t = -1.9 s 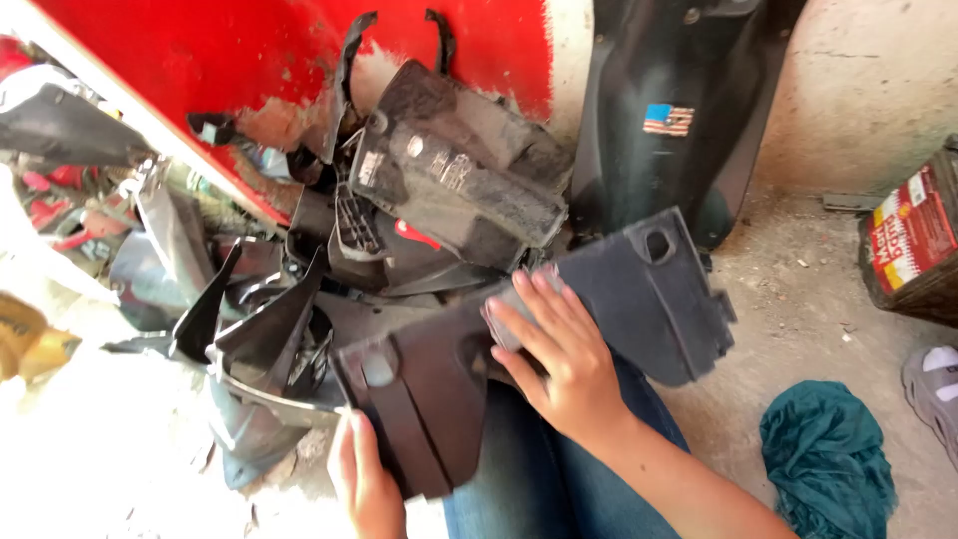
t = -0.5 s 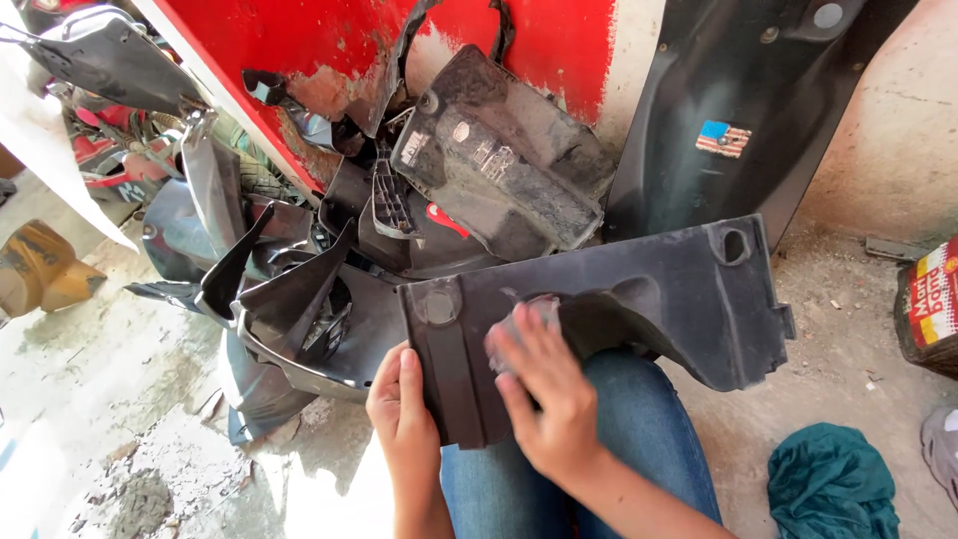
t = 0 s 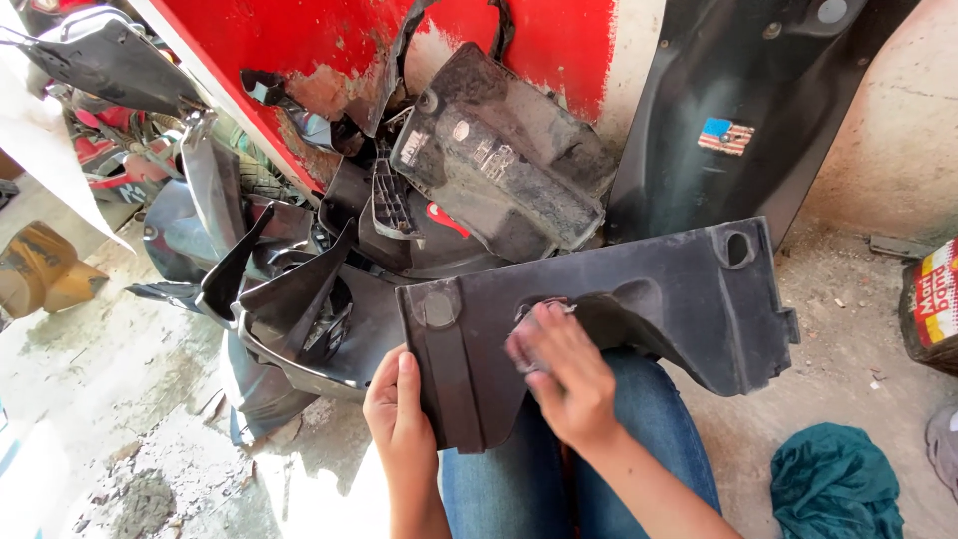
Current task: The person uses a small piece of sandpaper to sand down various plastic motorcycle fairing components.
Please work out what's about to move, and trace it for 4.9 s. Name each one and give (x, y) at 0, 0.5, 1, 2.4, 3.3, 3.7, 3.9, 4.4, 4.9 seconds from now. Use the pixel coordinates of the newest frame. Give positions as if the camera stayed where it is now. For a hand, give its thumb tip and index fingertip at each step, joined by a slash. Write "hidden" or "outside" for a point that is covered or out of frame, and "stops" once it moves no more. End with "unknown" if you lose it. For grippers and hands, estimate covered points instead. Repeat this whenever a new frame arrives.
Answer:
black plastic fairing panel: (599, 299) (592, 307) (598, 309) (608, 309) (567, 288) (533, 259) (545, 246) (522, 227) (534, 236)
small folded sandpaper: (536, 329) (478, 414) (500, 381) (492, 312) (399, 254) (380, 251) (416, 196) (374, 257) (377, 163)
left hand: (405, 360)/(423, 341) (399, 364)/(420, 346) (406, 365)/(424, 346) (408, 364)/(433, 347) (473, 400)/(332, 308) (442, 349)/(268, 286) (432, 327)/(335, 269) (409, 306)/(328, 251) (429, 307)/(341, 254)
right hand: (513, 381)/(511, 343) (494, 451)/(485, 417) (483, 447)/(476, 400) (471, 369)/(464, 318) (391, 294)/(382, 243) (376, 292)/(358, 249) (401, 243)/(393, 198) (373, 285)/(358, 245) (372, 202)/(363, 163)

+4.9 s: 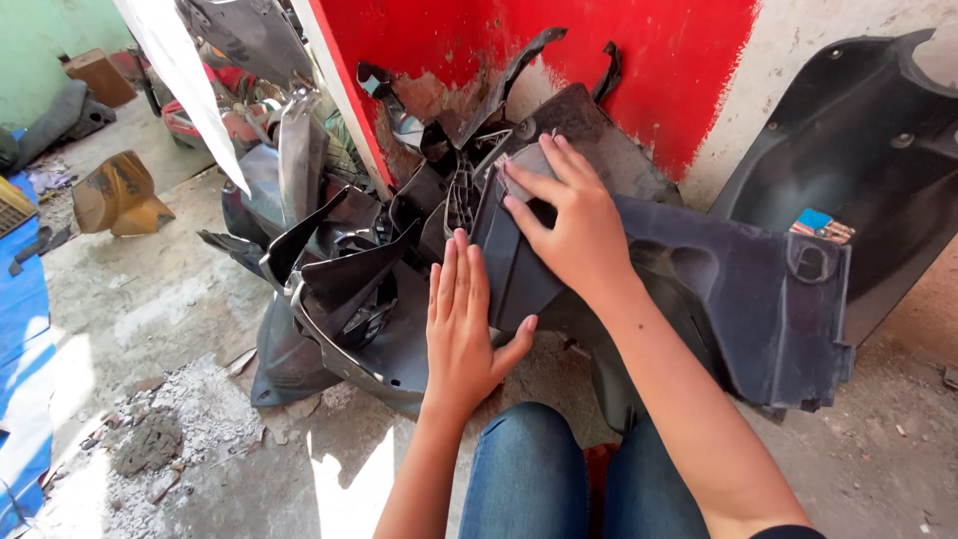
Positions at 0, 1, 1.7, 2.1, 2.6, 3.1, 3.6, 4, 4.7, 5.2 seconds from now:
black plastic fairing panel: (659, 277) (656, 281) (643, 271) (626, 262) (620, 265) (625, 264) (634, 265) (638, 260) (645, 259) (635, 260)
small folded sandpaper: (524, 172) (500, 180) (485, 195) (449, 271) (448, 268) (455, 297) (466, 295) (479, 287) (524, 255) (508, 318)
left hand: (530, 317)/(470, 246) (533, 339)/(442, 280) (523, 322)/(401, 254) (496, 317)/(425, 254) (486, 313)/(421, 255) (474, 322)/(424, 260) (492, 323)/(432, 260) (503, 321)/(434, 259) (509, 323)/(433, 259) (497, 322)/(433, 257)
right hand: (509, 206)/(510, 169) (500, 209)/(487, 179) (496, 217)/(479, 183) (484, 273)/(445, 241) (447, 310)/(439, 267) (461, 336)/(440, 301) (472, 321)/(455, 283) (481, 344)/(465, 306) (518, 301)/(514, 261) (508, 357)/(496, 317)

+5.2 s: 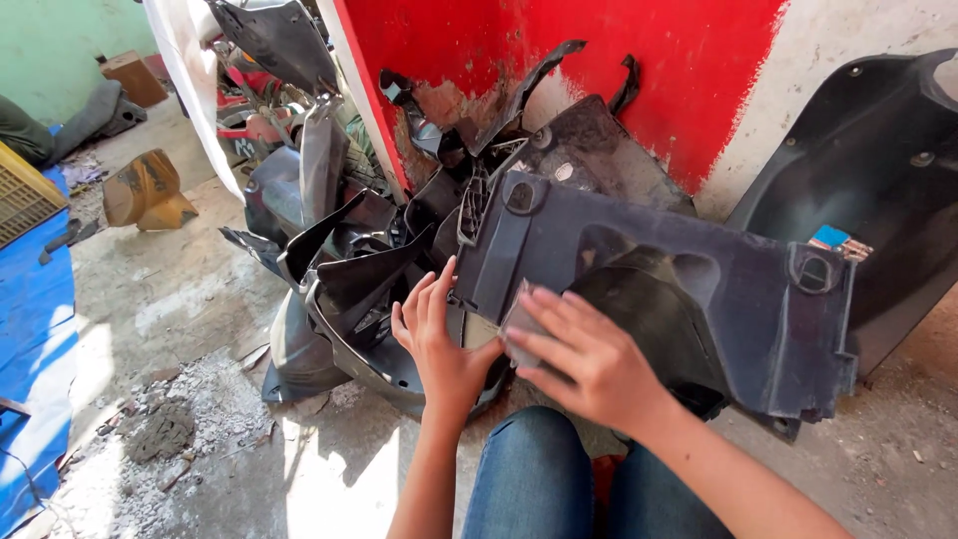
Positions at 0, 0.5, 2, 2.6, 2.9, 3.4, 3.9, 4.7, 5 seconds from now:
black plastic fairing panel: (653, 273) (674, 288) (657, 287) (666, 296) (675, 298) (619, 315) (653, 327) (632, 347) (653, 354)
small folded sandpaper: (525, 326) (536, 229) (480, 257) (499, 231) (526, 207) (650, 266) (909, 314) hidden hidden
left hand: (513, 330)/(451, 263) (545, 342)/(472, 270) (532, 352)/(455, 281) (544, 364)/(466, 285) (544, 363)/(468, 285) (537, 371)/(458, 293) (420, 336)/(423, 300) (478, 348)/(498, 341) (484, 365)/(505, 365)
right hand: (524, 366)/(514, 326) (526, 268)/(524, 228) (475, 285)/(466, 248) (494, 258)/(493, 228) (514, 228)/(519, 198) (668, 263)/(667, 230) outside/(907, 307) (702, 350)/(684, 363) (711, 357)/(690, 369)

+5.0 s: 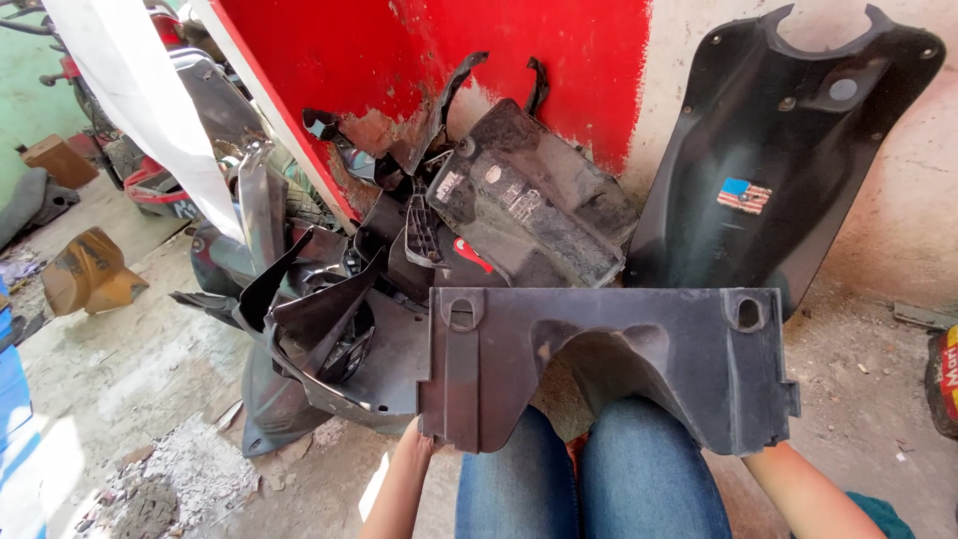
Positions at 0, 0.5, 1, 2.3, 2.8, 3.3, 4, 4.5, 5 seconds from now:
black plastic fairing panel: (605, 337) (627, 364) (417, 320) (451, 326) (497, 200) (560, 179) (514, 343) (583, 375) (570, 359)
small folded sandpaper: hidden hidden hidden (597, 282) (667, 170) (726, 184) (633, 304) hidden hidden
left hand: (451, 382)/(471, 378) (466, 388)/(486, 387) (372, 398)/(392, 400) (296, 448)/(277, 376) (371, 293)/(318, 233) (431, 225)/(441, 218) (463, 329)/(457, 308) (475, 334)/(486, 319) (423, 283)/(405, 271)
right hand: (654, 328)/(639, 344) (606, 309)/(588, 328) (619, 313)/(597, 331) (574, 271)/(571, 272) (640, 179)/(631, 150) (701, 171)/(706, 156) (620, 300)/(634, 307) (629, 324)/(634, 322) (631, 323)/(632, 323)

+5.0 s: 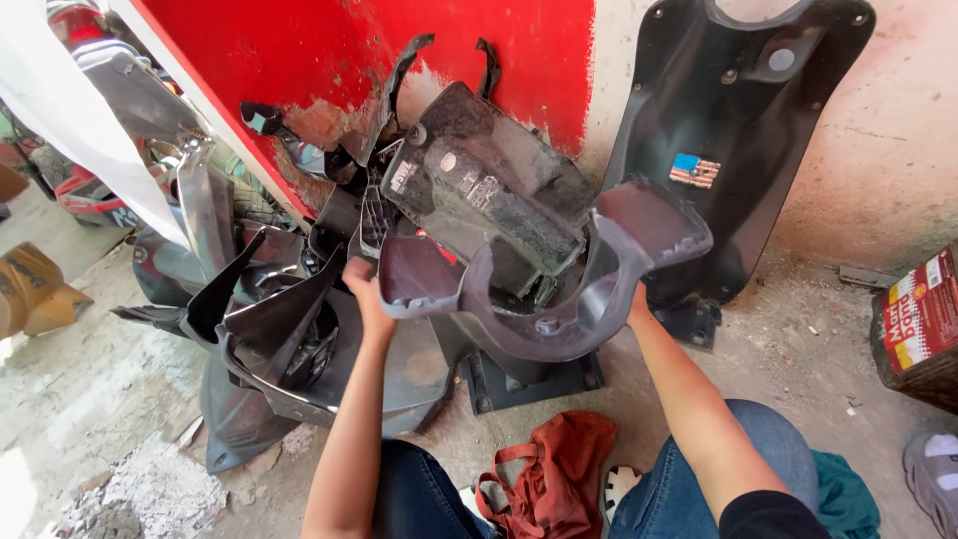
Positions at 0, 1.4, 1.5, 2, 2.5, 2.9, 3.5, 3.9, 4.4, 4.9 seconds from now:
black plastic fairing panel: (531, 332) (534, 341) (529, 340) (532, 318) (553, 301) (564, 293) (575, 291) (582, 290) (590, 287) (586, 296)
small folded sandpaper: hidden (717, 195) (687, 208) (656, 184) (661, 170) (672, 155) (686, 158) (692, 159) (669, 179) (692, 161)
left hand: (381, 269)/(362, 259) (469, 278)/(454, 271) (465, 281)/(449, 275) (508, 258)/(456, 250) (493, 252)/(474, 189) (478, 248)/(463, 186) (480, 247)/(465, 189) (475, 247)/(461, 188) (481, 253)/(471, 191) (485, 249)/(473, 188)
right hand: (587, 292)/(588, 292) (731, 212)/(750, 188) (709, 223)/(707, 197) (641, 208)/(645, 182) (649, 194)/(638, 179) (684, 165)/(662, 159) (689, 186)/(665, 175) (714, 171)/(680, 161) (668, 206)/(641, 202) (711, 176)/(689, 162)

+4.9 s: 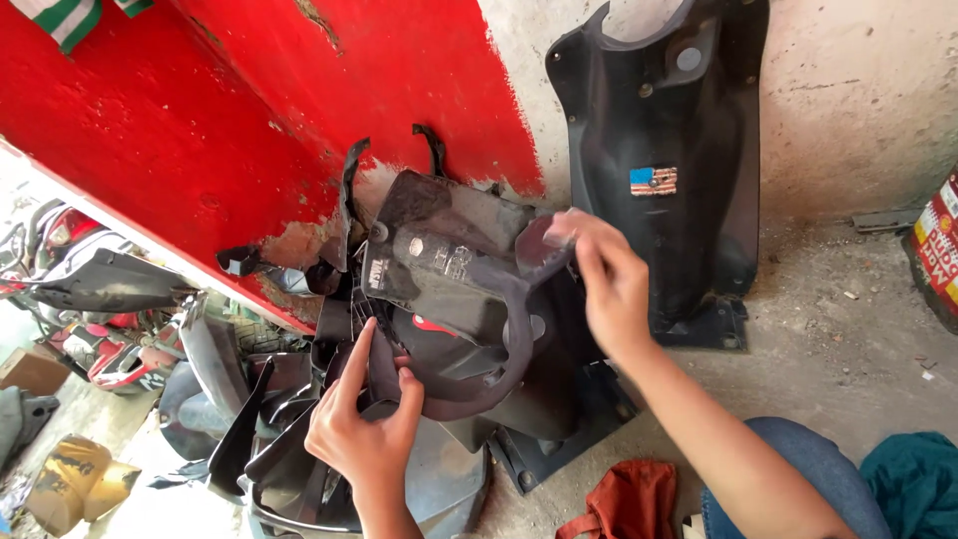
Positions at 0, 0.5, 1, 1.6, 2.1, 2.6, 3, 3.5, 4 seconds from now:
small folded sandpaper: (560, 231) (520, 279) (558, 232) (553, 235) (530, 254) (512, 257) (525, 230) (481, 284) (482, 243)
left hand: (398, 372)/(366, 326) (400, 369)/(365, 323) (400, 365)/(366, 319) (404, 360)/(368, 313) (403, 361)/(370, 313) (405, 358)/(367, 312) stops
right hand: (581, 240)/(559, 231) (511, 324)/(499, 305) (574, 237)/(558, 227) (535, 283)/(521, 264) (537, 272)/(524, 254) (506, 317)/(484, 297) (517, 283)/(494, 256) (488, 337)/(458, 312) (487, 286)/(463, 260)

